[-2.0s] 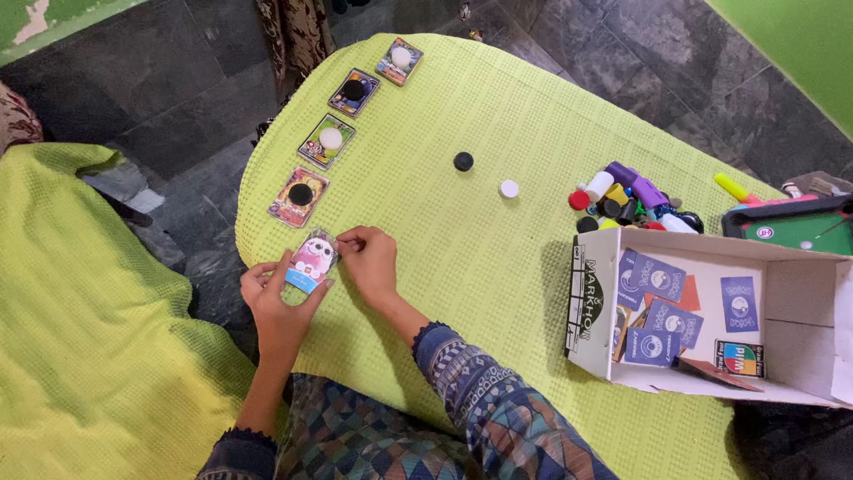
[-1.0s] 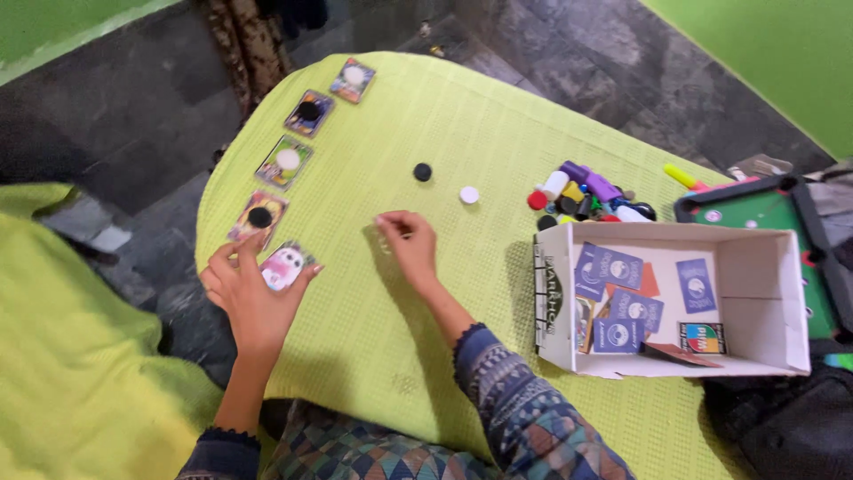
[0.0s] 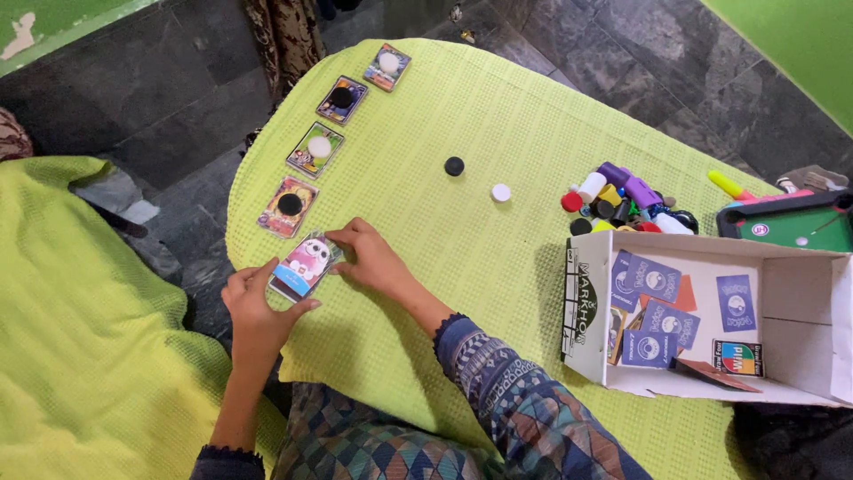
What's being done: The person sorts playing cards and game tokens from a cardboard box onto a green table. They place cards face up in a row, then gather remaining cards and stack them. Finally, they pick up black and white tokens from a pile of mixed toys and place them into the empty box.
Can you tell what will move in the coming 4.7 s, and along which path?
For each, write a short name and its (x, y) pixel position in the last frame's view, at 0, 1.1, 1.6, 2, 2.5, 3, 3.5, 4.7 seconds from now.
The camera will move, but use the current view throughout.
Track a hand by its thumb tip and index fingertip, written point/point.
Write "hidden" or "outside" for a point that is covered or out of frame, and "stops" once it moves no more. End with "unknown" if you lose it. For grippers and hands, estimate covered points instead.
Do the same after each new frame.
white round token: (501, 192) (501, 192) (501, 192) (489, 193) (462, 202) (430, 213) (331, 256) (304, 274)
left hand: (318, 306)/(275, 263) (321, 310)/(270, 264) (402, 242)/(373, 195) (444, 217)/(429, 173) (444, 221)/(434, 184) (378, 255)/(362, 219) (326, 296)/(285, 252) (304, 314)/(276, 273)
right hand: (333, 273)/(327, 235) (325, 275)/(323, 239) (458, 210)/(461, 196) (484, 204)/(497, 177) (492, 209)/(490, 189) (426, 221)/(427, 199) (329, 271)/(323, 227) (333, 274)/(321, 237)

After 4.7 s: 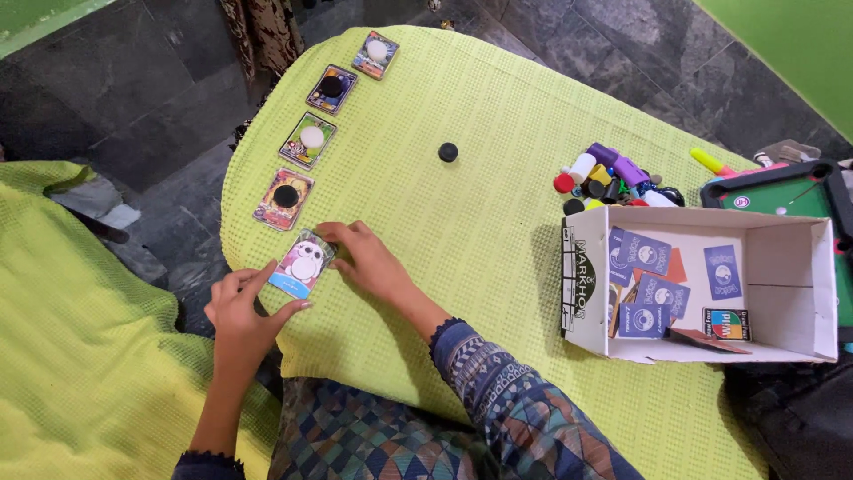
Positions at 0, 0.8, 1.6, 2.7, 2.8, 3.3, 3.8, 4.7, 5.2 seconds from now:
purple card with red character and green band: hidden hidden hidden hidden hidden hidden hidden (686, 294) (637, 289)
left hand: (306, 308)/(275, 267) (307, 305)/(278, 268) (352, 283)/(320, 237) (682, 338)/(692, 310) (681, 339)/(690, 309) (679, 339)/(685, 310) (675, 337)/(678, 315) (689, 308)/(676, 286) (634, 298)/(621, 269)
right hand: (334, 266)/(319, 228) (330, 262)/(332, 227) (376, 246)/(374, 224) (699, 345)/(693, 332) (696, 357)/(687, 342) (705, 360)/(683, 333) (741, 391)/(700, 362) (708, 311)/(702, 294) (678, 317)/(679, 294)

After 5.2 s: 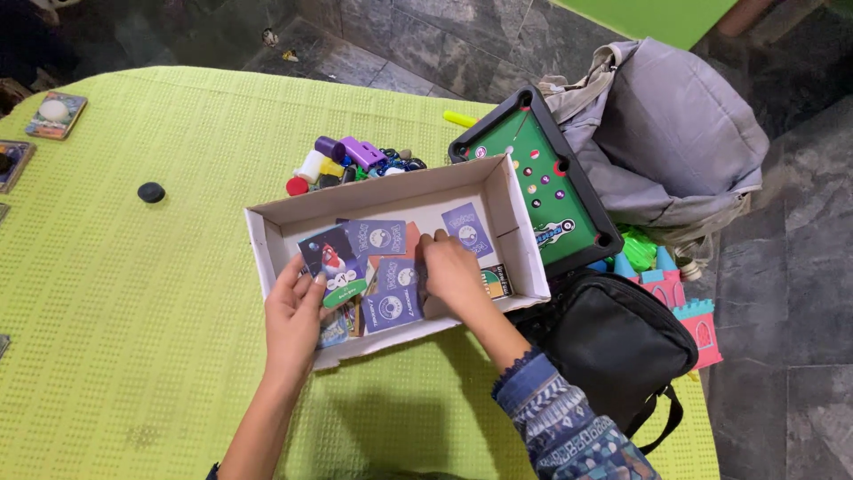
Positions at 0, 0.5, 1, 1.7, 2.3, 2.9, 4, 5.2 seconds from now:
purple card with red character and green band: (333, 265) (341, 274) (365, 271) (382, 269) (356, 272) (349, 283) (364, 278) hidden
orange picture card: hidden (399, 268) (434, 263) (412, 270) hidden hidden hidden hidden
black picture card with white border: hidden hidden hidden hidden (407, 287) (411, 294) (384, 247) (341, 277)
left hand: (322, 278)/(315, 250) (328, 283)/(322, 257) (350, 280)/(348, 252) (365, 276)/(358, 252) (342, 277)/(337, 256) (335, 287)/(329, 264) (355, 269)/(341, 248) (323, 285)/(314, 262)
right hand: (435, 275)/(427, 253) (432, 265)/(434, 256) (459, 252)/(449, 237) (421, 256)/(412, 228) (421, 257)/(417, 241) (424, 286)/(421, 257) (410, 252)/(420, 233) (394, 278)/(385, 266)

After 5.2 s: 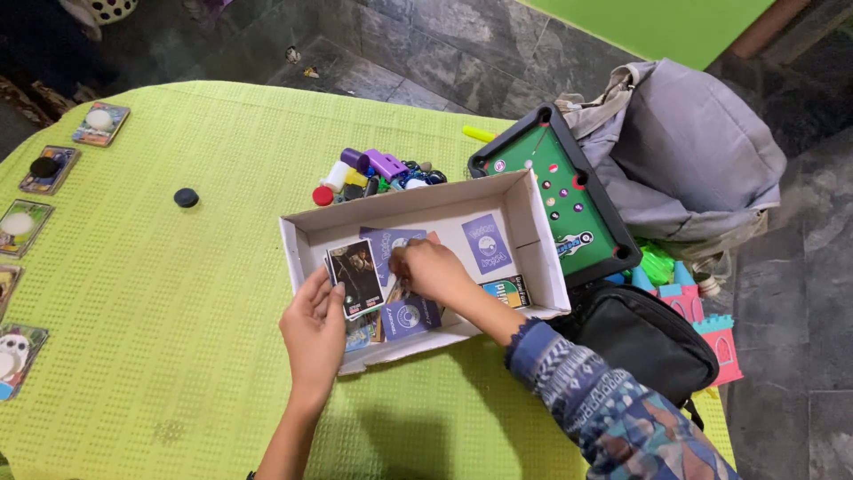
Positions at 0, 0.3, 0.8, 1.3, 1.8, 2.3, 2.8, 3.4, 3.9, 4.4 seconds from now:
black picture card with white border: (356, 279) (356, 282) (363, 274) (369, 257) hidden hidden hidden hidden hidden hidden
colorful warrior picture card: hidden (400, 278) (424, 247) (402, 240) (389, 248) (390, 270) (393, 277) (404, 268) hidden hidden
Wild Draw Four card: (505, 293) (505, 293) (505, 293) (505, 293) (505, 293) (505, 293) (503, 296) (479, 256) (434, 263) (421, 264)
left hand: (339, 287)/(330, 264) (339, 290)/(331, 268) (347, 284)/(337, 264) (365, 270)/(353, 250) (379, 272)/(359, 247) (377, 283)/(365, 262) (379, 289)/(368, 265) (387, 284)/(375, 256) (404, 285)/(395, 253) (394, 283)/(387, 257)
right hand: (407, 283)/(399, 270) (401, 272)/(395, 262) (437, 240)/(437, 223) (412, 246)/(427, 229) (396, 253)/(414, 245) (485, 274)/(472, 259) (499, 295)/(480, 281) (483, 241)/(481, 232) (435, 248)/(440, 232) (425, 261)/(424, 246)

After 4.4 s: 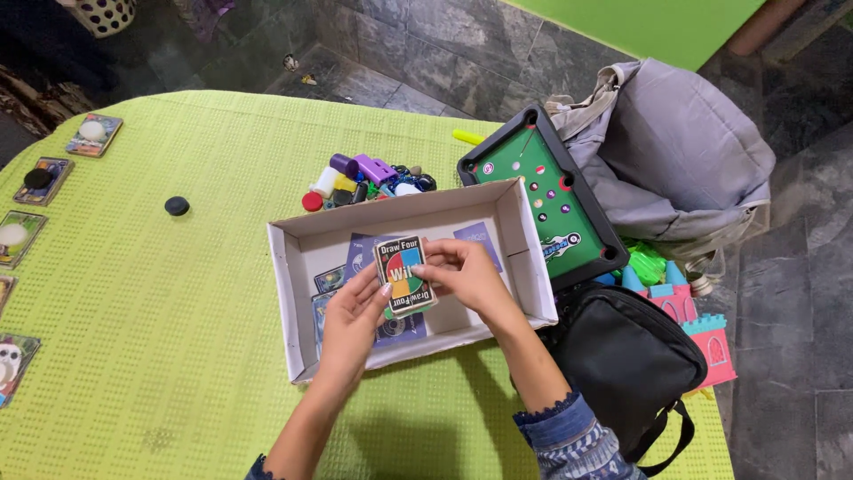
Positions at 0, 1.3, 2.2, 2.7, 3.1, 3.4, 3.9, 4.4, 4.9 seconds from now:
Wild Draw Four card: (405, 275) (432, 271) (436, 243) (416, 263) hidden hidden hidden hidden hidden
gold-bordered picture card: hidden (351, 306) (371, 272) (392, 276) (404, 272) (434, 264) stops
left hand: (387, 291)/(381, 265) (362, 323)/(336, 285) (350, 260)/(347, 257) (370, 249)/(370, 234) (381, 247)/(381, 235) (352, 267)/(353, 258) (361, 324)/(326, 284) (348, 291)/(338, 283) (363, 317)/(326, 273)
right hand: (418, 269)/(417, 253) (443, 271)/(447, 256) (449, 244)/(449, 228) (422, 269)/(414, 253) (421, 272)/(416, 253) (447, 263)/(449, 247) stops

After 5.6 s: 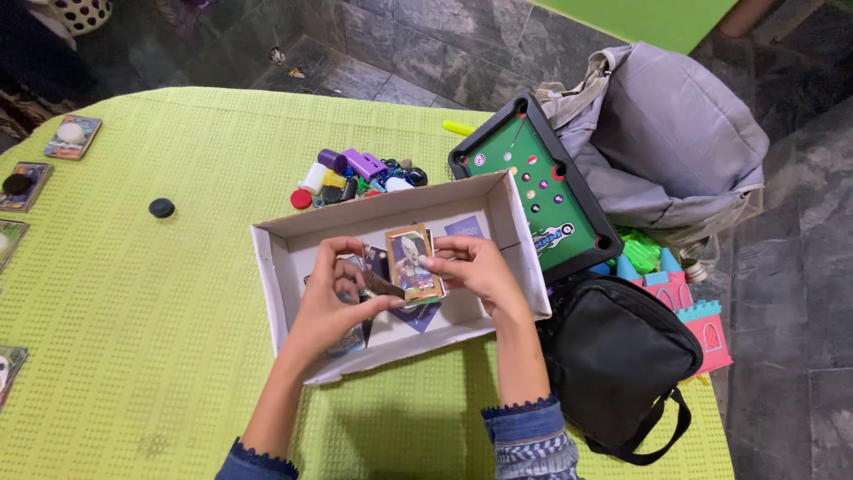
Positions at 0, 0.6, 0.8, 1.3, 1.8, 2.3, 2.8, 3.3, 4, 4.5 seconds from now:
gold-bordered picture card: (414, 263) (398, 242) (416, 270) (393, 273) (389, 282) hidden hidden hidden hidden hidden
cartoon character card with brown back: (377, 284) (410, 274) (384, 246) (369, 264) (374, 248) (401, 246) (430, 253) (418, 262) (427, 252) (420, 258)
green and black stick-figure card: hidden hidden hidden (366, 308) (366, 308) (366, 308) (366, 303) (366, 303) (376, 271) (389, 259)
left hand: (397, 303)/(362, 249) (403, 280)/(375, 255) (352, 248)/(339, 240) (356, 247)/(341, 230) (345, 230)/(355, 234) (373, 253)/(373, 246) (362, 297)/(349, 281) (367, 315)/(350, 289) (358, 253)/(356, 246) (371, 241)/(366, 235)
right hand: (428, 263)/(426, 250) (424, 264)/(416, 246) (431, 260)/(430, 246) (390, 265)/(390, 241) (389, 262)/(393, 243) (421, 247)/(422, 229) (446, 252)/(449, 235) (434, 261)/(435, 243) (445, 250)/(445, 234) (426, 258)/(423, 240)

